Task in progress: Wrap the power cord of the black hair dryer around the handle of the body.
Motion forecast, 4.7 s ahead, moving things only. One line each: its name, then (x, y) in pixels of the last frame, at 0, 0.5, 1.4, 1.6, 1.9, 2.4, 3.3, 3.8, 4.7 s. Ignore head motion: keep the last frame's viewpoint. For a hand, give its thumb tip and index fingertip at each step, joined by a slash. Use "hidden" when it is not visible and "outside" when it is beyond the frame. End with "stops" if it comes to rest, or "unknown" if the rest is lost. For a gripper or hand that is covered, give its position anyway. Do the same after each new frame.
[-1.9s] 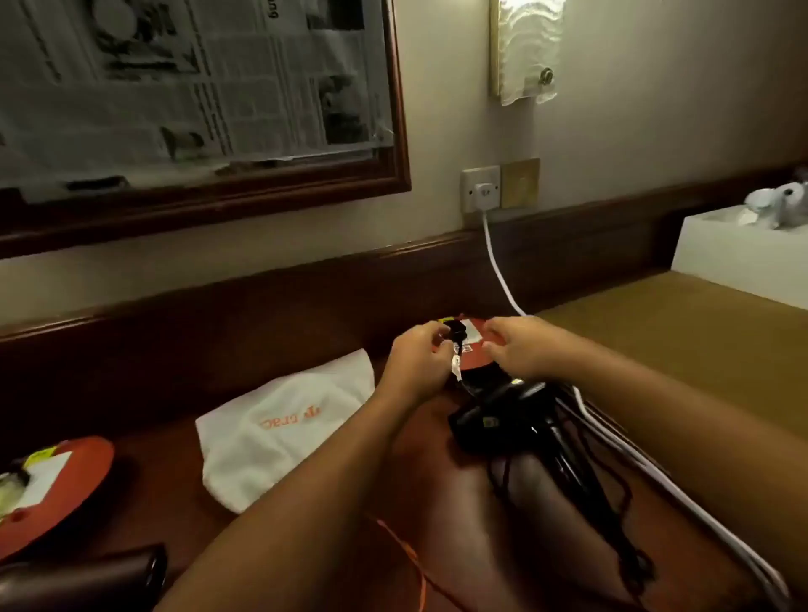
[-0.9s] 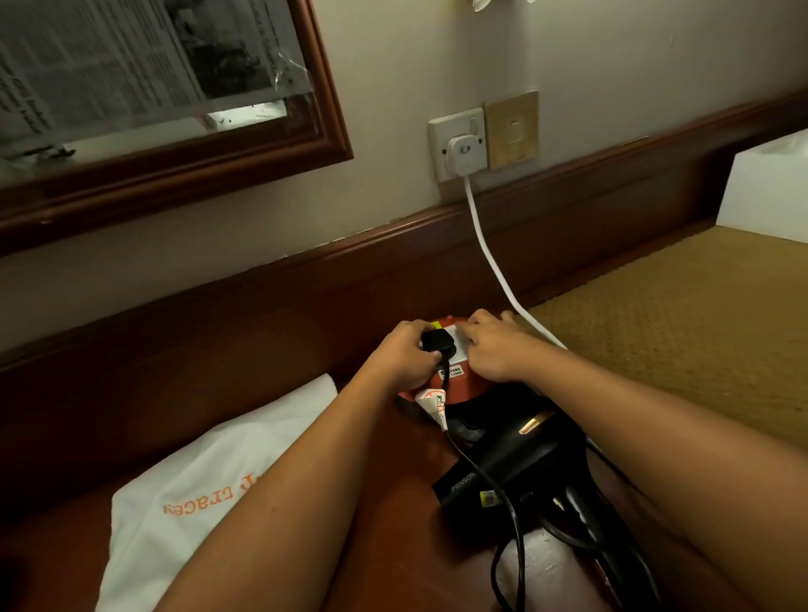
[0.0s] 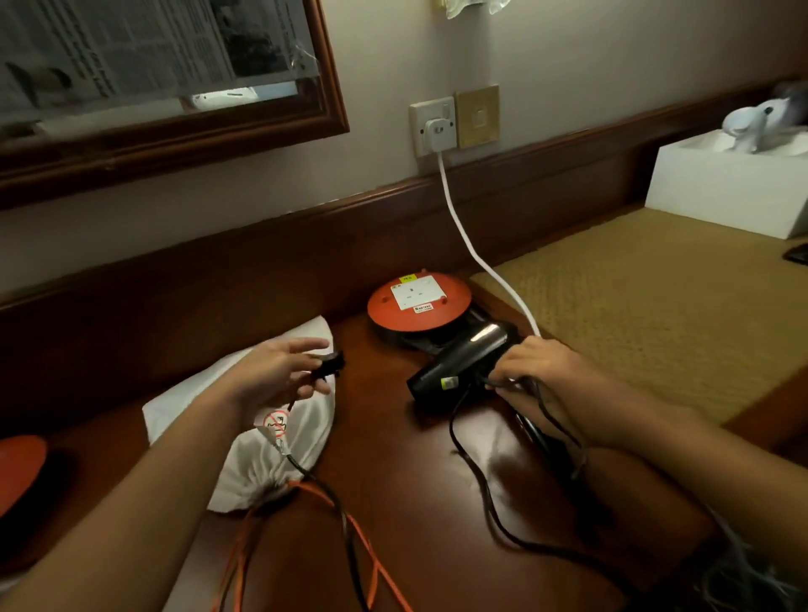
black hair dryer: (477, 363) (495, 357) (455, 381) (437, 381) (461, 352) (460, 402) (486, 391) (450, 395) (447, 383)
left hand: (315, 368)/(329, 349) (467, 362)/(474, 329) (195, 443)/(218, 417) (249, 443)/(266, 313) (345, 417)/(357, 414) (308, 357)/(312, 367) (328, 393)/(350, 419) (337, 411)/(346, 409) (312, 378)/(321, 378)
right hand: (506, 391)/(480, 379) (478, 473)/(475, 451) (433, 432)/(416, 381) (403, 437)/(388, 370) (419, 400)/(412, 330) (409, 461)/(376, 384) (410, 461)/(386, 368) (404, 450)/(388, 381) (372, 433)/(369, 379)

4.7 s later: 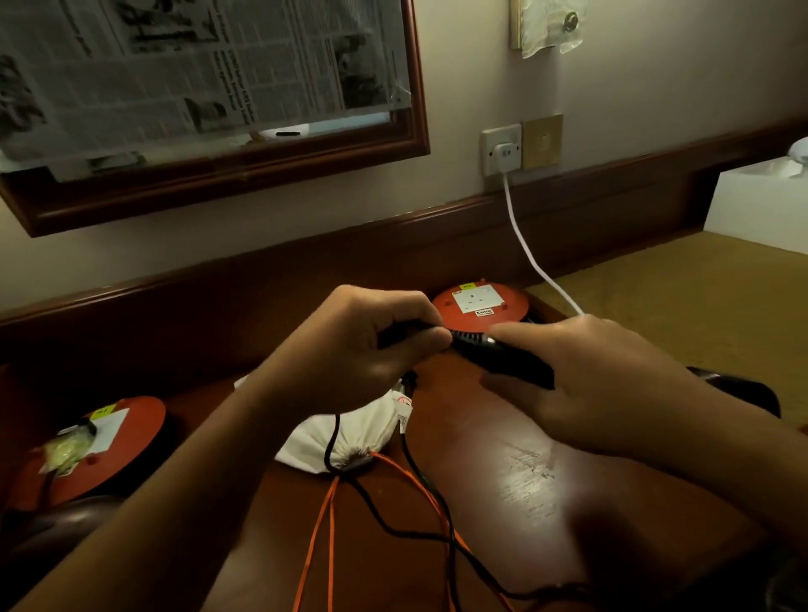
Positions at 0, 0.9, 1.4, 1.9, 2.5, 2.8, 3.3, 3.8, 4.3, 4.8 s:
black hair dryer: (524, 366) (525, 386) (530, 380) (570, 356) (556, 379) (562, 342) (552, 371) (508, 403) (550, 340) (503, 414)
left hand: (437, 339)/(441, 341) (422, 322)/(432, 330) (451, 365)/(443, 365) (470, 370)/(490, 388) (465, 343)/(469, 357) (501, 416)/(489, 432) (477, 362)/(487, 395) (469, 367)/(458, 371) (504, 412)/(526, 450) (447, 344)/(450, 354)
right hand: (484, 383)/(476, 346) (494, 410)/(464, 362) (499, 405)/(473, 350) (536, 373)/(518, 337) (548, 393)/(506, 354) (544, 360)/(522, 320) (533, 391)/(505, 361) (499, 416)/(468, 374) (530, 358)/(532, 332) (495, 436)/(481, 396)

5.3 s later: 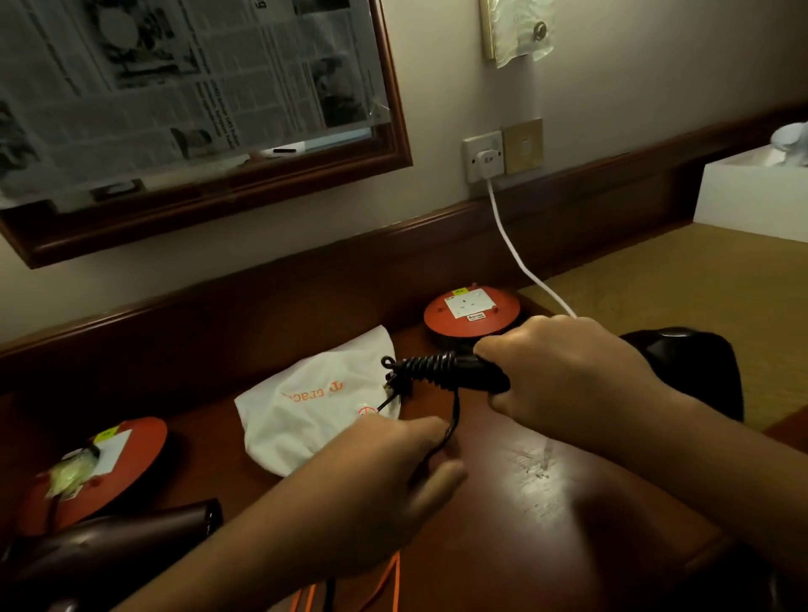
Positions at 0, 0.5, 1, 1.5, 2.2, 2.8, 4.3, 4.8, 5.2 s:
black hair dryer: (486, 375) (484, 404) (492, 359) (457, 403) (462, 386) (486, 347) (507, 319) (508, 408) (560, 368)
left hand: (474, 451)/(452, 466) (413, 371)/(426, 393) (434, 410)/(459, 415) (392, 366)/(398, 360) (421, 355)/(414, 360) (459, 434)/(465, 378) (525, 418)/(499, 348) (467, 378)/(477, 358) (504, 371)/(512, 400)
right hand: (475, 390)/(474, 366) (488, 410)/(485, 392) (505, 372)/(501, 349) (475, 405)/(455, 387) (482, 374)/(458, 358) (497, 364)/(485, 336) (500, 336)/(497, 306) (555, 369)/(524, 372) (561, 383)/(546, 350)

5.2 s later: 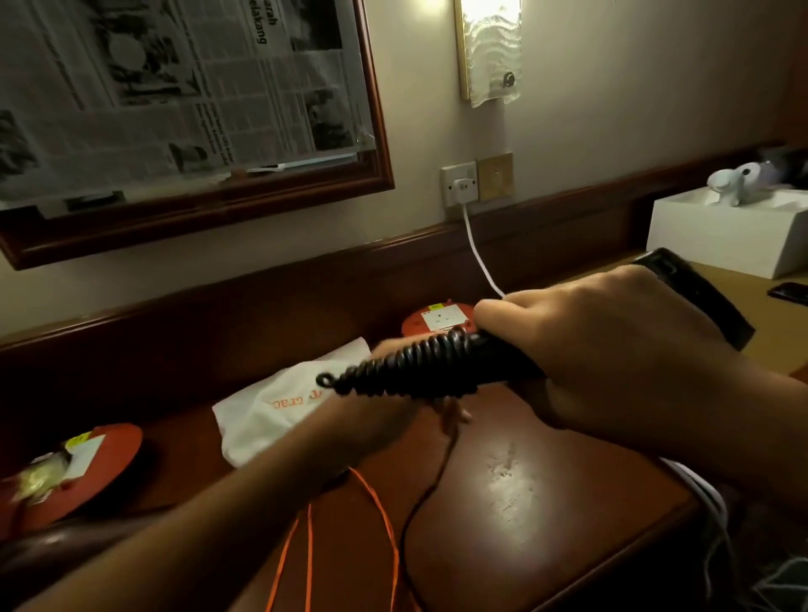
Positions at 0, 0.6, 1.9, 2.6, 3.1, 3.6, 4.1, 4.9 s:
black hair dryer: (509, 360) (498, 418) (500, 447) (509, 413) (472, 450) (492, 441) (553, 484) (493, 424)
left hand: (466, 365)/(472, 391) (471, 364)/(452, 374) (473, 448)/(462, 437) (481, 484)/(497, 474) (444, 465)/(435, 442) (399, 480)/(395, 483) (498, 524)/(482, 505) (443, 391)/(468, 418)
right hand: (509, 372)/(498, 345) (521, 412)/(492, 391) (505, 424)/(484, 407) (497, 427)/(494, 385) (470, 439)/(445, 412) (483, 456)/(484, 417) (470, 387)/(467, 366) (488, 419)/(474, 394)

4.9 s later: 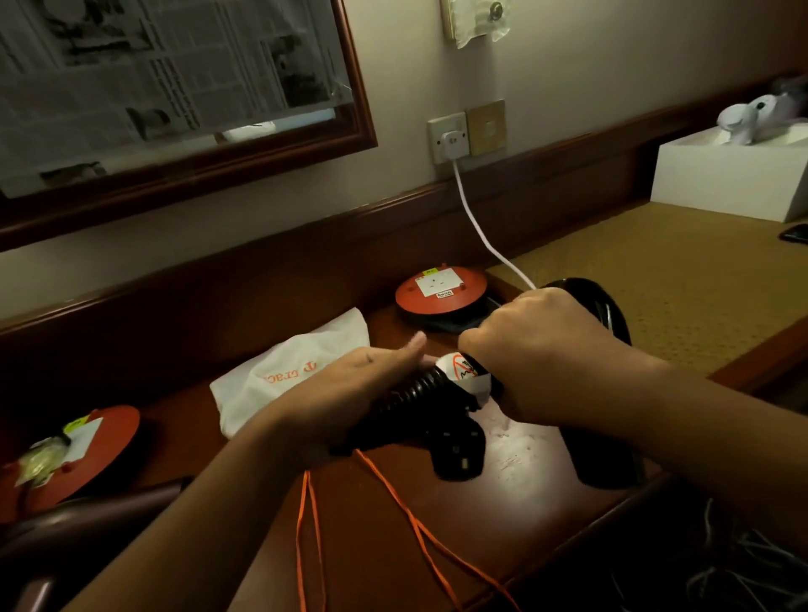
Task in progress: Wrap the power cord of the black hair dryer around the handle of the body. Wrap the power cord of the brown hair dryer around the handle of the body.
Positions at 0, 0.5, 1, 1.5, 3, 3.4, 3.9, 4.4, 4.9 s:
black hair dryer: (480, 385) (463, 337) (465, 365) (456, 359) stops
brown hair dryer: (69, 536) (69, 536) (69, 536) (69, 536) (69, 536) (69, 536) (54, 553) (237, 455) (330, 412)
left hand: (428, 354)/(456, 381) (473, 368)/(471, 362) (499, 391)/(493, 382) (389, 420)/(377, 378) (68, 456)/(33, 454) (50, 440)/(22, 455) outside (94, 446)/(82, 410) (212, 430)/(189, 416)
right hand: (478, 381)/(463, 356) (503, 348)/(484, 339) (505, 398)/(485, 368) (428, 400)/(411, 357) (72, 449)/(78, 426) (71, 446)/(78, 423) (65, 594)/(33, 502) (239, 509)/(224, 412) (348, 441)/(326, 368)

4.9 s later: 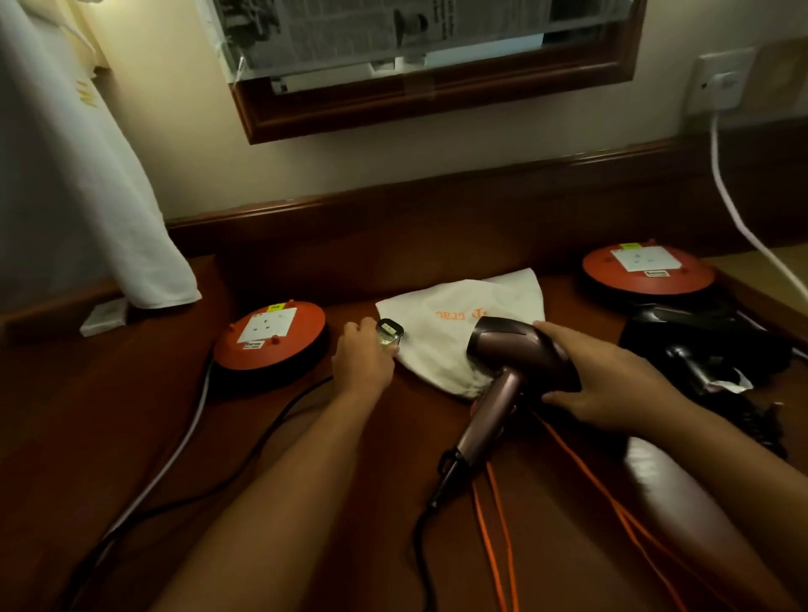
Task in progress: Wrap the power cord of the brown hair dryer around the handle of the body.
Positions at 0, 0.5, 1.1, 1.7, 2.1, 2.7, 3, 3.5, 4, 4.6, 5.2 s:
brown hair dryer: (518, 363) (524, 354) (539, 360) (573, 374) (574, 371) (573, 378) (591, 375) (586, 368) (606, 374) (599, 363) (599, 377)
left hand: (392, 346)/(374, 327) (394, 343)/(380, 332) (379, 404)/(391, 410) (477, 407)/(449, 421) (424, 352)/(414, 374) (442, 326)/(438, 332) (431, 363)/(459, 369) (462, 324)/(455, 326) (484, 423)/(461, 425) (434, 346)/(445, 355) (495, 403)/(474, 419)
right hand: (544, 398)/(536, 316) (488, 423)/(452, 392) (463, 397)/(453, 358) (503, 395)/(474, 356) (497, 397)/(469, 350) (477, 397)/(466, 357) (505, 372)/(493, 335) (489, 384)/(474, 353) (518, 368)/(501, 331) (500, 380)/(486, 350) (517, 374)/(503, 341)

